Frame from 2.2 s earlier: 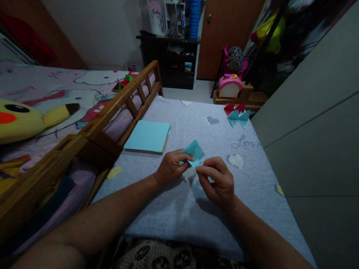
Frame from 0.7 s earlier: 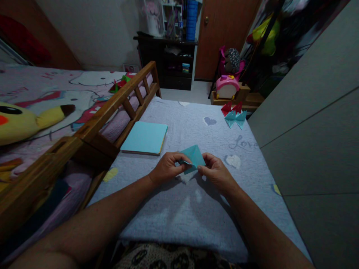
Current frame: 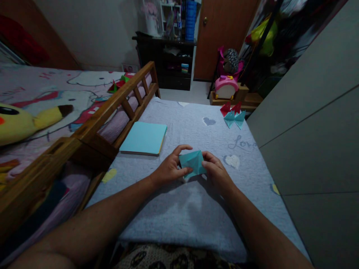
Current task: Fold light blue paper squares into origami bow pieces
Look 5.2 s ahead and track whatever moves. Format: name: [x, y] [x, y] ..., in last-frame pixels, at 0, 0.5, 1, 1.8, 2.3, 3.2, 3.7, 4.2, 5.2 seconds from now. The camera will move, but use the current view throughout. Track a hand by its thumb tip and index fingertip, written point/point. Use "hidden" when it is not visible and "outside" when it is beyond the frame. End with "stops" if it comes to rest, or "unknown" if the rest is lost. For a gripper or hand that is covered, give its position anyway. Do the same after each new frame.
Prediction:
light blue folded origami paper: [192, 164] [193, 166] [194, 172] [194, 156] [194, 156] [189, 154] [192, 154] stops
left hand: [192, 171]/[192, 150] [195, 170]/[190, 168] [195, 174]/[187, 177] [194, 166]/[192, 165] [194, 166]/[192, 165] [192, 161]/[189, 159] [191, 160]/[187, 156] [190, 158]/[188, 160] [191, 160]/[189, 160]
right hand: [199, 163]/[197, 161] [192, 165]/[191, 166] [194, 163]/[197, 171] [196, 161]/[200, 164] [195, 161]/[198, 163] [198, 159]/[202, 154] [199, 158]/[202, 159] [198, 160]/[203, 153] [199, 159]/[202, 156]

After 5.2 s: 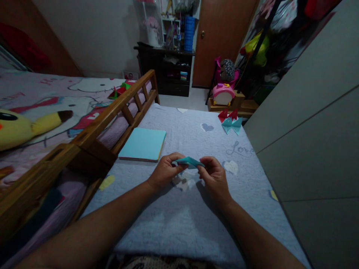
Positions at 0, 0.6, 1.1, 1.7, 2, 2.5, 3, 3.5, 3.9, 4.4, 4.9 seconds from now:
left hand: [190, 166]/[188, 166] [190, 169]/[185, 166] [190, 167]/[187, 162] [189, 167]/[186, 166] [190, 170]/[188, 168] [191, 171]/[190, 165] [190, 170]/[188, 171] [189, 170]/[187, 168] [188, 172]/[188, 170] [189, 175]/[190, 174] [189, 176]/[189, 174]
right hand: [198, 166]/[201, 162] [202, 168]/[199, 165] [202, 169]/[195, 164] [198, 172]/[196, 170] [198, 171]/[194, 168] [197, 171]/[193, 173] [198, 173]/[194, 171] [200, 177]/[192, 174] [202, 177]/[192, 174] [200, 175]/[193, 173] [198, 174]/[193, 171]

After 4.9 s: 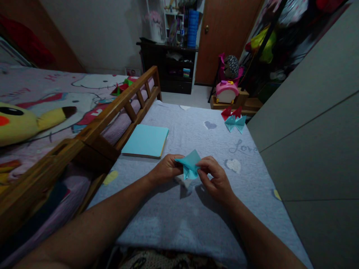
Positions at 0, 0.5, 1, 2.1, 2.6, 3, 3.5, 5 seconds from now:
left hand: [192, 173]/[191, 171] [194, 174]/[193, 173] [194, 176]/[194, 175] [193, 175]/[192, 176] [193, 176]/[193, 175] [193, 177]/[192, 177] [193, 178]/[192, 178] [193, 180]/[193, 179]
right hand: [200, 171]/[196, 168] [197, 173]/[200, 154] [196, 174]/[199, 156] [195, 174]/[196, 175] [194, 173]/[196, 175] [193, 174]/[197, 176] [192, 175]/[198, 175] [196, 178]/[197, 177]

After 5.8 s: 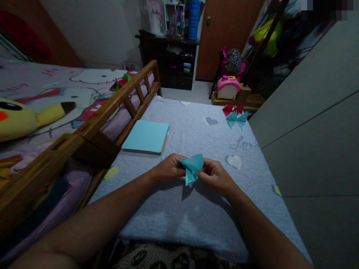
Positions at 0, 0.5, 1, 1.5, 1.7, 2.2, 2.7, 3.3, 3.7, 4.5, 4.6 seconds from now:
left hand: [193, 176]/[192, 175] [193, 176]/[192, 177] [193, 174]/[193, 174] [195, 173]/[192, 174] [195, 171]/[192, 173] [191, 167]/[195, 158] [190, 168]/[192, 171] [191, 169]/[192, 171] [190, 169]/[192, 172] [186, 172]/[194, 175] [186, 173]/[194, 175]
right hand: [194, 174]/[197, 173] [193, 175]/[198, 174] [197, 175]/[198, 172] [199, 166]/[197, 169] [199, 164]/[198, 169] [200, 162]/[201, 168] [197, 165]/[197, 169] [197, 165]/[198, 169] [196, 167]/[200, 170] [199, 163]/[198, 170] [198, 164]/[198, 169]

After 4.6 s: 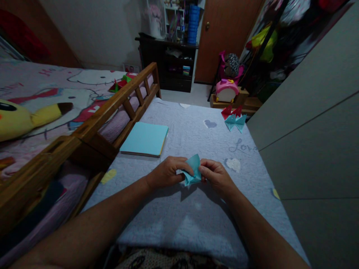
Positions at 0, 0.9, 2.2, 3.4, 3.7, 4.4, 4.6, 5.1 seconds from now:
left hand: [185, 176]/[194, 179] [188, 179]/[192, 181] [189, 178]/[198, 175] [193, 182]/[197, 184] stops

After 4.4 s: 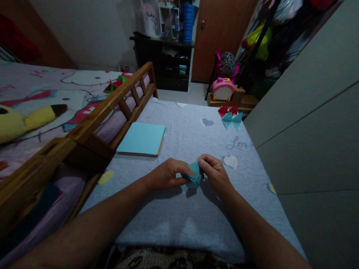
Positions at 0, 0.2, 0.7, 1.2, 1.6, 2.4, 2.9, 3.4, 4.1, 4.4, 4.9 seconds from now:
light blue folded origami paper: [194, 174] [193, 173] [192, 176] [190, 166] [190, 166] [193, 169] [188, 161] [190, 160] [197, 169] [198, 172] [195, 155]
left hand: [190, 182]/[195, 183] [191, 181]/[195, 182] [189, 181]/[194, 183] [186, 170]/[193, 171] [187, 170]/[193, 171] [190, 174]/[197, 176] [185, 166]/[193, 164] [186, 163]/[194, 153] [184, 163]/[192, 161] [188, 167]/[191, 167] [185, 159]/[184, 160]
right hand: [198, 160]/[199, 169] [196, 164]/[198, 168] [195, 163]/[198, 168] [194, 165]/[195, 167] [195, 166]/[196, 169] [194, 165]/[196, 168] [193, 166]/[194, 168] [189, 171]/[193, 158] [194, 169]/[195, 161] [194, 168]/[198, 157] [195, 166]/[201, 153]

